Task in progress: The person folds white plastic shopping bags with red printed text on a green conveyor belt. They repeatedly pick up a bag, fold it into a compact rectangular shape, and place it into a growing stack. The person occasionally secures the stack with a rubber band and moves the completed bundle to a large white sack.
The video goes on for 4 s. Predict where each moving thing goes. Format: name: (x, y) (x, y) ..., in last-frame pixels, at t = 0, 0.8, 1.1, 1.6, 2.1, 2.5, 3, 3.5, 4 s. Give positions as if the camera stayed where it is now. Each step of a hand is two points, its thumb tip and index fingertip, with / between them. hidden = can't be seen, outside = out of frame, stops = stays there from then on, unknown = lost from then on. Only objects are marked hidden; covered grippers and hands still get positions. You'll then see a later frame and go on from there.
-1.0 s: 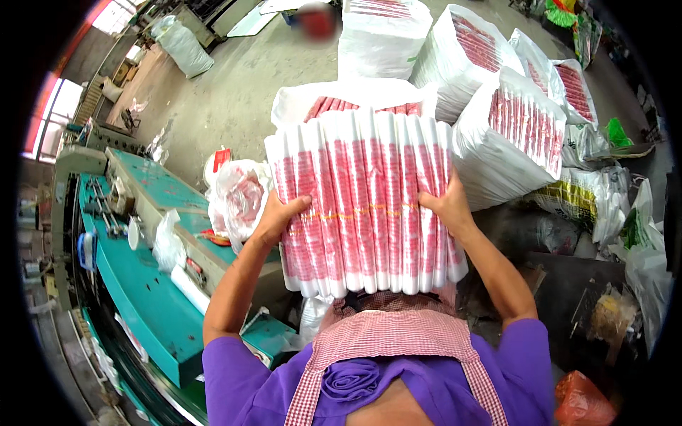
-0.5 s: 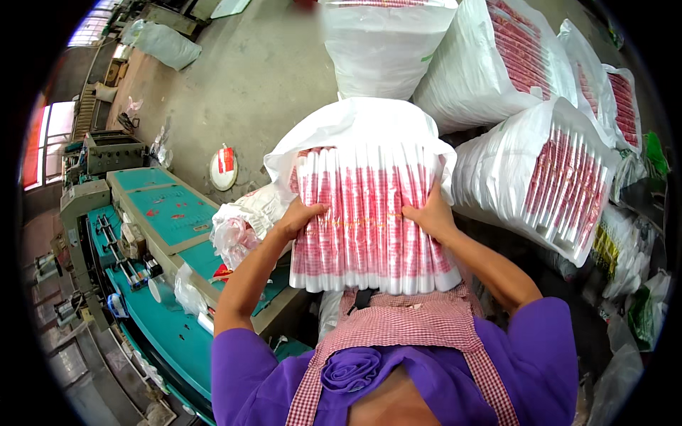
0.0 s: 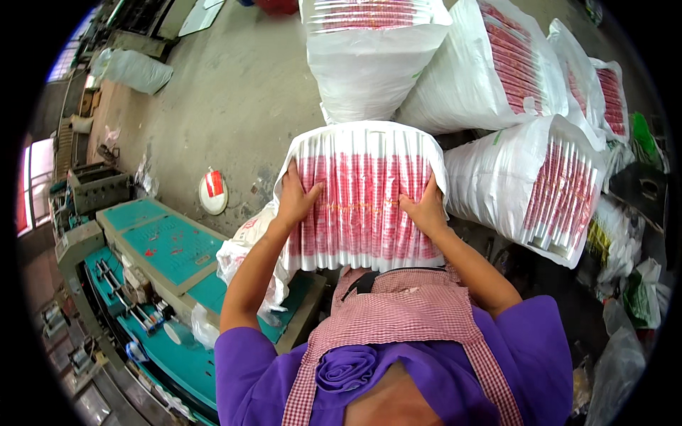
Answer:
bundle of folded white bags with red print: (361, 204) (360, 199) (357, 200) (365, 195) (364, 190) (369, 185) (370, 178) (379, 185) (367, 175)
large white woven sack: (362, 186) (364, 183) (356, 187) (372, 181) (371, 177) (375, 172) (367, 177) (371, 184) (368, 178)
left hand: (321, 183)/(295, 154) (411, 188)/(429, 177) (326, 192)/(329, 176) (301, 190)/(295, 190) (300, 220)/(299, 219) (306, 235)/(306, 229) (294, 244)/(286, 224) (333, 260)/(328, 251) (401, 277)/(400, 265)
right hand: (403, 195)/(436, 165) (463, 144)/(463, 144) (391, 150)/(387, 146) (295, 185)/(303, 180) (307, 174)/(311, 166) (308, 199)/(303, 182) (308, 233)/(297, 224) (414, 244)/(451, 206) (389, 232)/(414, 200)

